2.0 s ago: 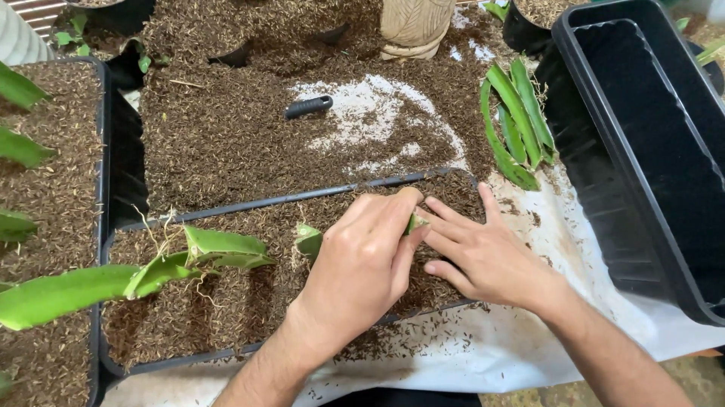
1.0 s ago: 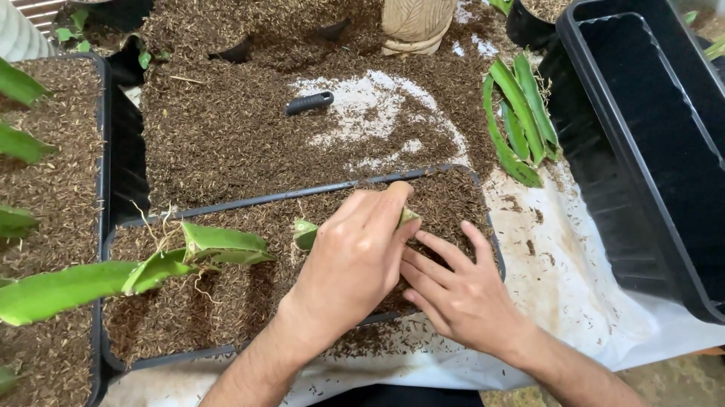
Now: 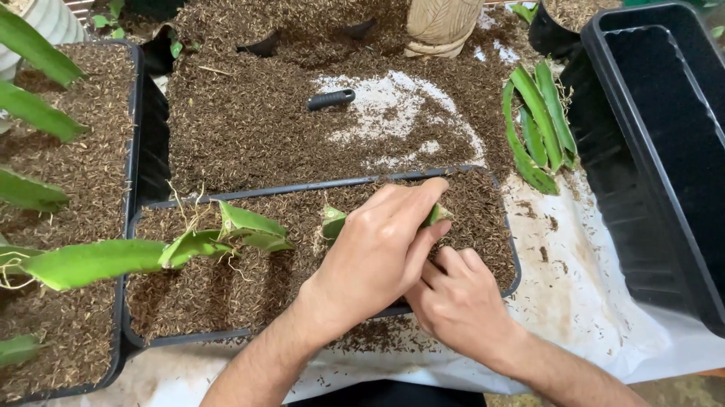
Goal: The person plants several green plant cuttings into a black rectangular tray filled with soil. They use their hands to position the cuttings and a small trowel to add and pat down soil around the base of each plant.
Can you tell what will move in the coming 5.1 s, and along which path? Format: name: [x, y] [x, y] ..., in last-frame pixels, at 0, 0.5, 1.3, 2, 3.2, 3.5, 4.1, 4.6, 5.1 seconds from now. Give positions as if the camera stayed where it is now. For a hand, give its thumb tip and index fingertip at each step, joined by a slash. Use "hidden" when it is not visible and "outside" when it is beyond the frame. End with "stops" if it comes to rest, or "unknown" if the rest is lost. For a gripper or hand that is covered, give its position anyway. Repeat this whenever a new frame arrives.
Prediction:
short green cactus cutting: [436, 215] [421, 207] stops
left hand: [441, 222]/[446, 188] [414, 265]/[399, 223] [422, 289]/[416, 257] [410, 283]/[404, 243] [424, 306]/[407, 262] [431, 315]/[410, 264] [483, 311]/[470, 252] [501, 291]/[484, 221] [501, 288]/[471, 223]
right hand: [405, 276]/[425, 291] [442, 230]/[413, 182] [438, 263]/[430, 232] [423, 300]/[412, 259] [446, 286]/[429, 249] [441, 277]/[426, 236] [525, 232]/[501, 192] [503, 248]/[492, 228] [493, 251]/[486, 235]

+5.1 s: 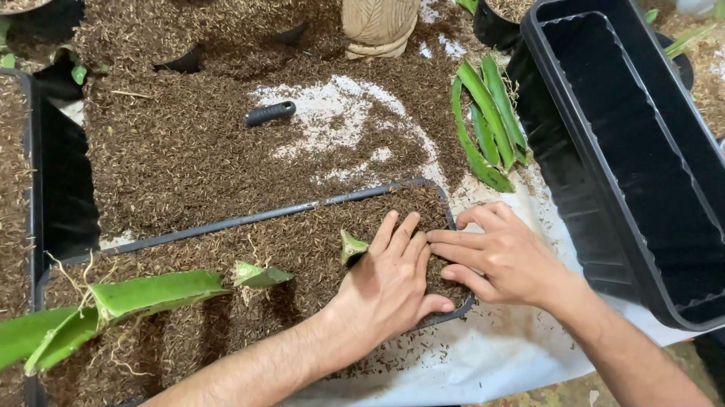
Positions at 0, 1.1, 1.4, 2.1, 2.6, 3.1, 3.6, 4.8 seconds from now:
left hand: [453, 309]/[421, 240] [453, 316]/[429, 239] [447, 321]/[373, 295] [447, 319]/[371, 297] [450, 319]/[375, 281] [451, 314]/[391, 269] [457, 310]/[412, 259] [443, 303]/[362, 290]
right hand: [441, 273]/[435, 252] [438, 273]/[443, 252] [441, 274]/[431, 247] [444, 276]/[431, 246] [438, 277]/[429, 250] [427, 275]/[426, 249] [429, 270]/[426, 248] [500, 156]/[494, 156]

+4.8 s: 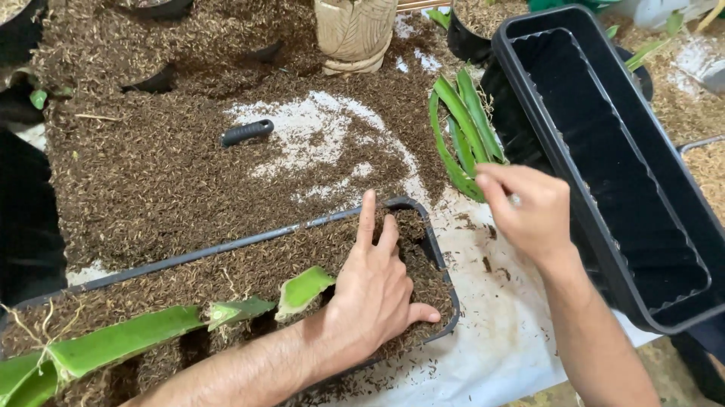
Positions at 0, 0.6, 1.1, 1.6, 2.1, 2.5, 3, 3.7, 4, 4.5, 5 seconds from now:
long green cactus cutting: [463, 121] [456, 110] [493, 106] [488, 190] [464, 248] [431, 259] [440, 257] [435, 254] [435, 250] [431, 265] [419, 267]
left hand: [433, 323]/[352, 313] [472, 197]/[469, 196] [504, 138]/[473, 107] [455, 237]/[457, 186] [427, 266]/[430, 231] [347, 341]/[373, 285] [376, 297]/[391, 253] [439, 269]/[423, 237] [439, 270]/[420, 237] [440, 274]/[409, 260] [432, 275]/[405, 253]
right hand: [482, 173]/[475, 172] [471, 136]/[478, 136] [504, 132]/[493, 128] [460, 233]/[461, 203] [430, 258]/[428, 233] [411, 257]/[421, 250] [426, 257]/[423, 245] [435, 280]/[440, 210] [436, 267]/[428, 248] [364, 249]/[334, 250] [416, 237]/[401, 237]

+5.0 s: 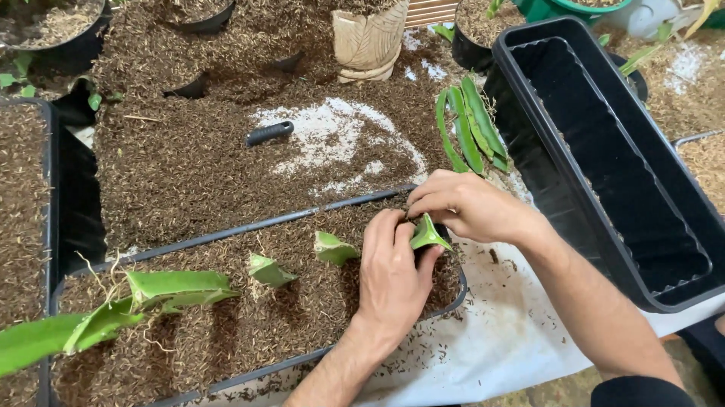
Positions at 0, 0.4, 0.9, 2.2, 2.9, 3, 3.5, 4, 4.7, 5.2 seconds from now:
left hand: [438, 253]/[413, 231] [437, 247]/[413, 229] [414, 263]/[400, 226] [408, 295]/[389, 257] [394, 308]/[376, 272] [392, 308]/[377, 269] [403, 292]/[388, 256] [354, 293]/[341, 262] [373, 309]/[362, 279] [381, 312]/[363, 279]
right hand: [423, 218]/[409, 218] [457, 248]/[437, 212] [442, 237]/[435, 214] [366, 237]/[346, 233] [367, 253]/[362, 249] [368, 248]/[352, 240] [395, 236]/[375, 225] [360, 248]/[333, 245] [379, 261]/[333, 250] [375, 248]/[310, 241]

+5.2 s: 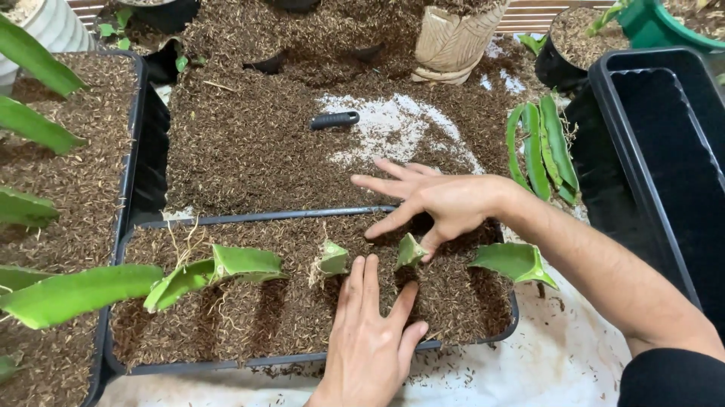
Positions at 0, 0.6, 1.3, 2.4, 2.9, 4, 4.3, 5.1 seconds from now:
left hand: [427, 324]/[413, 286] [428, 331]/[412, 287] [469, 344]/[454, 289] [481, 304]/[472, 266] [485, 316]/[469, 271] [465, 315]/[470, 280] [441, 345]/[433, 295] [396, 354]/[379, 299]
right hand: [431, 257]/[368, 237] [427, 248]/[398, 238] [449, 255]/[433, 244] [482, 273]/[479, 255] [462, 228]/[447, 216] [476, 310]/[472, 296] [448, 339]/[451, 299] [401, 359]/[404, 294]

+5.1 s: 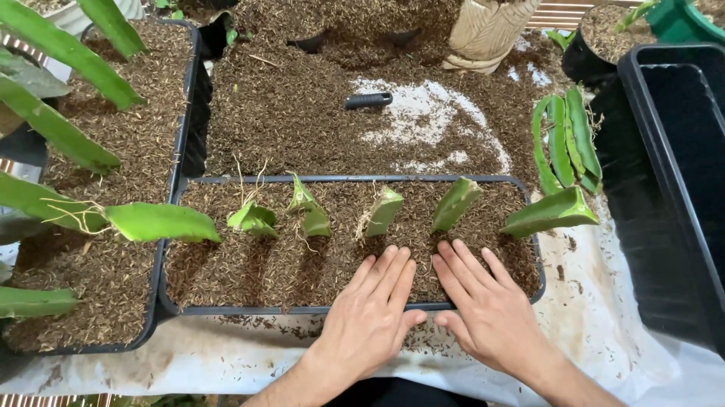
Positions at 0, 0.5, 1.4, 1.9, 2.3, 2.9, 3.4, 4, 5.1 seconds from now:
left hand: [426, 313]/[411, 261] [398, 316]/[373, 263] [435, 251]/[412, 207] [454, 240]/[420, 193] [452, 242]/[424, 203] [504, 250]/[496, 229] [510, 250]/[499, 230] [490, 253]/[486, 235] [470, 244]/[487, 207]
right hand: [430, 318]/[434, 259] [389, 333]/[390, 265] [554, 261]/[548, 249] [468, 211]/[441, 206] [480, 212]/[457, 207] [513, 233]/[498, 213] [525, 230]/[514, 205] [527, 265]/[531, 245] [497, 282]/[495, 259]

